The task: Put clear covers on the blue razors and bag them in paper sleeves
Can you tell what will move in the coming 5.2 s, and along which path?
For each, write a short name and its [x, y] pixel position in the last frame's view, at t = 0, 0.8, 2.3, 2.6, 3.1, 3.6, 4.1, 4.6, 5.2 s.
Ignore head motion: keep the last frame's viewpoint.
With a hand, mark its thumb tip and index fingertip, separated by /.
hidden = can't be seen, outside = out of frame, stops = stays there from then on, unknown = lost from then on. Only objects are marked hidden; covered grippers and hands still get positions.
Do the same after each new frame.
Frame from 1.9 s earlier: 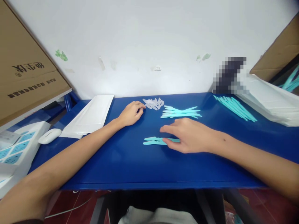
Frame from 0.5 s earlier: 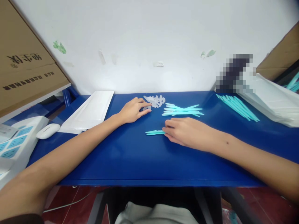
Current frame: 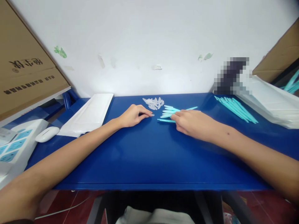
clear razor cover: [152, 115] [155, 122] [153, 120] [154, 121] [154, 121] [155, 121] [159, 121] [159, 121] hidden
left hand: [149, 117]/[153, 117] [155, 123]/[145, 119] [154, 123]/[146, 119] [153, 123]/[146, 119] [153, 122]/[146, 120] [155, 123]/[147, 120] [159, 121]/[159, 118] [159, 121]/[150, 128] [158, 123]/[161, 123]
right hand: [177, 124]/[177, 124] [175, 119]/[166, 118] [175, 118]/[166, 119] [176, 118]/[166, 117] [175, 119]/[166, 118] [172, 121]/[164, 121] [169, 124]/[161, 120] [167, 124]/[160, 124] [177, 109]/[178, 106]

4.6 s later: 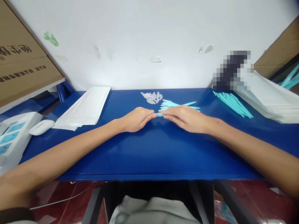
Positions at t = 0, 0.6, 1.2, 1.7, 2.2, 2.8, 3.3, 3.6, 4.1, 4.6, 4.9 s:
bunch of blue razors: [179, 106] [179, 108] [178, 107] [178, 92] [173, 95] [170, 101] [172, 97] [184, 94] [163, 114] [166, 102] [164, 105]
white paper sleeve: [86, 106] [86, 106] [86, 106] [86, 106] [86, 106] [86, 106] [86, 106] [86, 106] [92, 96] hidden [127, 45]
left hand: [157, 115]/[148, 121] [156, 116]/[159, 117] [154, 116]/[159, 117] [159, 99]/[160, 75] [200, 73]/[212, 71] [194, 76]/[196, 81] [189, 63]/[192, 81] [132, 70]/[128, 68] [114, 83]/[101, 72] [133, 12]/[136, 27] [128, 20]/[140, 41]
right hand: [166, 117]/[158, 118] [176, 103]/[177, 101] [180, 113]/[176, 103] [172, 101]/[173, 101] [153, 103]/[161, 107] [151, 108]/[163, 109] [155, 105]/[165, 106] [162, 99]/[175, 106] [162, 118]/[166, 118] [162, 106]/[167, 111] [166, 108]/[166, 109]

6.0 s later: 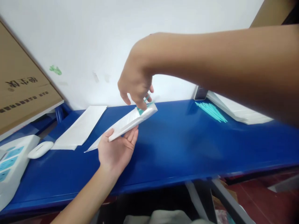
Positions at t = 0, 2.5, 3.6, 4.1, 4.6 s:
white paper sleeve: [124, 126] [240, 101] stops
bunch of blue razors: [209, 112] [209, 112] [180, 112] [176, 116] [162, 132]
left hand: [115, 128]/[124, 118] [129, 120]/[130, 121] [129, 120]/[131, 122] [130, 120]/[132, 124] [132, 124]/[134, 126]
right hand: [115, 90]/[128, 91] [246, 81]/[249, 83] [183, 116]/[182, 113] [175, 118]/[179, 119] [163, 136]/[168, 132]

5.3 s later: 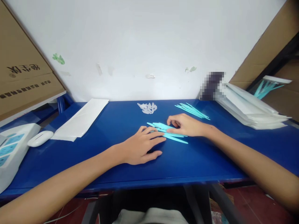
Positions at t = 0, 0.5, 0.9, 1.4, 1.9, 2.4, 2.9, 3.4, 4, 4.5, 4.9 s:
blue razor: hidden hidden hidden [171, 126] [171, 125] [170, 125] [173, 125] [172, 123] [175, 124] [177, 123] [177, 123]
blue razor: hidden hidden hidden hidden hidden hidden hidden hidden hidden [189, 111] [177, 116]
left hand: [162, 154]/[168, 142] [155, 146]/[161, 138] [154, 145]/[161, 139] [155, 141]/[161, 132] [155, 139]/[161, 130] [154, 138]/[160, 129] [154, 141]/[160, 140] [155, 140]/[160, 132] [155, 139]/[159, 124] [155, 139]/[159, 124] [156, 137]/[157, 122]
right hand: [168, 131]/[171, 128] [167, 128]/[171, 127] [167, 125]/[170, 125] [167, 123]/[171, 124] [167, 126]/[171, 124] [168, 126]/[170, 125] [172, 126]/[175, 126] [173, 124]/[175, 126] [176, 125]/[179, 125] [188, 114]/[188, 113] [176, 119]/[175, 119]

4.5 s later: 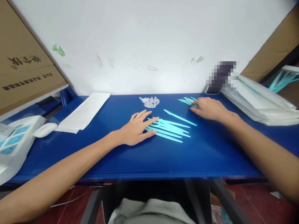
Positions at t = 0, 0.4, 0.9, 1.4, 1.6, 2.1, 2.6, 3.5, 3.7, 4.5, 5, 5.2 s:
blue razor: [193, 106] [179, 111] [177, 115] [177, 115] [177, 115] [177, 115] [175, 115] hidden hidden hidden hidden hidden
pair of blue razors: hidden hidden hidden hidden hidden hidden hidden hidden hidden [193, 108] [192, 110] [186, 110]
left hand: [155, 133]/[160, 119] [157, 131]/[159, 116] [155, 135]/[162, 127] [156, 136]/[164, 127] [156, 135]/[162, 126] [156, 134]/[161, 120] [158, 130]/[161, 118] [155, 126]/[156, 114] [155, 127]/[156, 114] unknown
right hand: [191, 108]/[191, 107] [179, 114]/[177, 114] [175, 121]/[170, 113] [173, 117]/[174, 116] [172, 115]/[171, 114] [176, 114]/[173, 111] [172, 115]/[172, 115] [196, 106]/[198, 105] [196, 107]/[197, 106] [191, 109]/[193, 107] [183, 108]/[186, 107] [176, 111]/[175, 106]

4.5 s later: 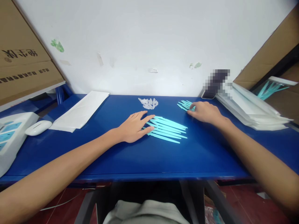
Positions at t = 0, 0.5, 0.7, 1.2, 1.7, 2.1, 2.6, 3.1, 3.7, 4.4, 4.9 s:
pair of blue razors: [190, 111] [189, 113] [183, 112] [179, 117] [179, 118] [178, 117] [178, 118] [179, 117] [178, 117] [179, 118] [178, 115]
right hand: [188, 112]/[190, 110] [181, 110]/[183, 110] [174, 113]/[173, 109] [179, 119]/[182, 117] [169, 115]/[175, 117] [175, 113]/[177, 115] [173, 106]/[178, 110] [175, 112]/[176, 113] [174, 114]/[176, 115] [175, 119]/[179, 119] [175, 114]/[178, 115]

